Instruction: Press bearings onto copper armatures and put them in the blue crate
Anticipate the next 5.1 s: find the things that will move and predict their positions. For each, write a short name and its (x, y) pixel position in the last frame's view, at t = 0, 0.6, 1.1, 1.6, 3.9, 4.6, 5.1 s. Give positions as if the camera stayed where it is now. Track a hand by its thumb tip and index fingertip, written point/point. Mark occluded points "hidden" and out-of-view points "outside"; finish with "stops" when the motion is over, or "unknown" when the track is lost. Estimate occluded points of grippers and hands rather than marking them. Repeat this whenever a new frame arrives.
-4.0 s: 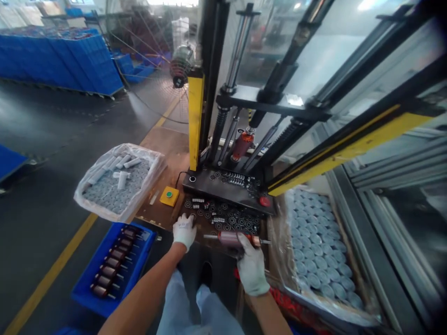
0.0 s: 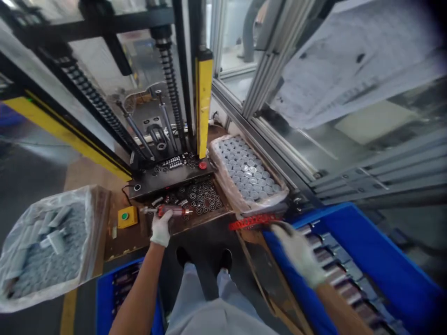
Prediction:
copper armature: (168, 211) (196, 204) (201, 206) (183, 153) hidden hidden (156, 133)
steel ball bearing: hidden (195, 202) (205, 204) (198, 147) hidden hidden hidden
left hand: (171, 210)/(168, 206) (158, 174)/(155, 171) (166, 144)/(165, 143) (164, 155)/(165, 154) unknown
right hand: (256, 221)/(253, 218) (188, 198)/(189, 193) (194, 206)/(197, 196) (176, 150)/(183, 144) unknown

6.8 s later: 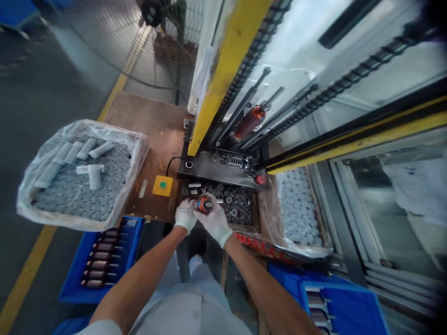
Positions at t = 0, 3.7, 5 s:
copper armature: (202, 205) (235, 206) (271, 186)
steel ball bearing: (208, 205) (244, 206) (321, 196)
left hand: (194, 210)/(195, 202) (234, 203)/(235, 200) unknown
right hand: (197, 210)/(200, 198) (234, 205)/(235, 198) (278, 183)/(282, 174)

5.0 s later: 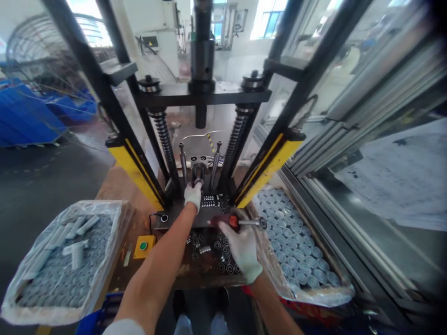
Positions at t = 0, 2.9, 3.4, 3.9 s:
copper armature: (226, 222) hidden (197, 172) (197, 172)
copper armature: hidden hidden (186, 319) (230, 276)

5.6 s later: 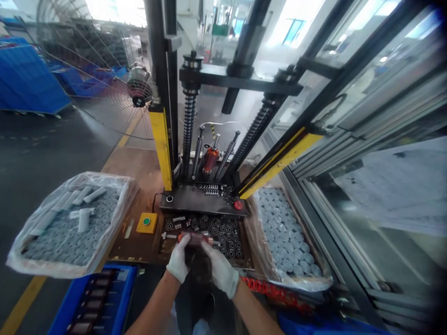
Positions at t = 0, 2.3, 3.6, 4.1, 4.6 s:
copper armature: (195, 239) (188, 237) hidden (223, 236) (224, 240)
left hand: (192, 236)/(197, 236) (196, 238)/(191, 232) (211, 170)/(208, 169) (200, 190)/(186, 182) (193, 192)/(179, 183)
right hand: (203, 237)/(197, 239) outside/(319, 329) unknown

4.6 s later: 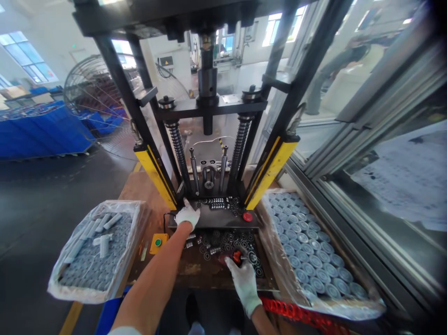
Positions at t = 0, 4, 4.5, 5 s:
copper armature: (234, 258) (228, 255) (225, 253) (227, 251)
right hand: (228, 254)/(231, 252) (226, 251)/(227, 252) (222, 250)/(227, 247) (223, 247)/(228, 243)

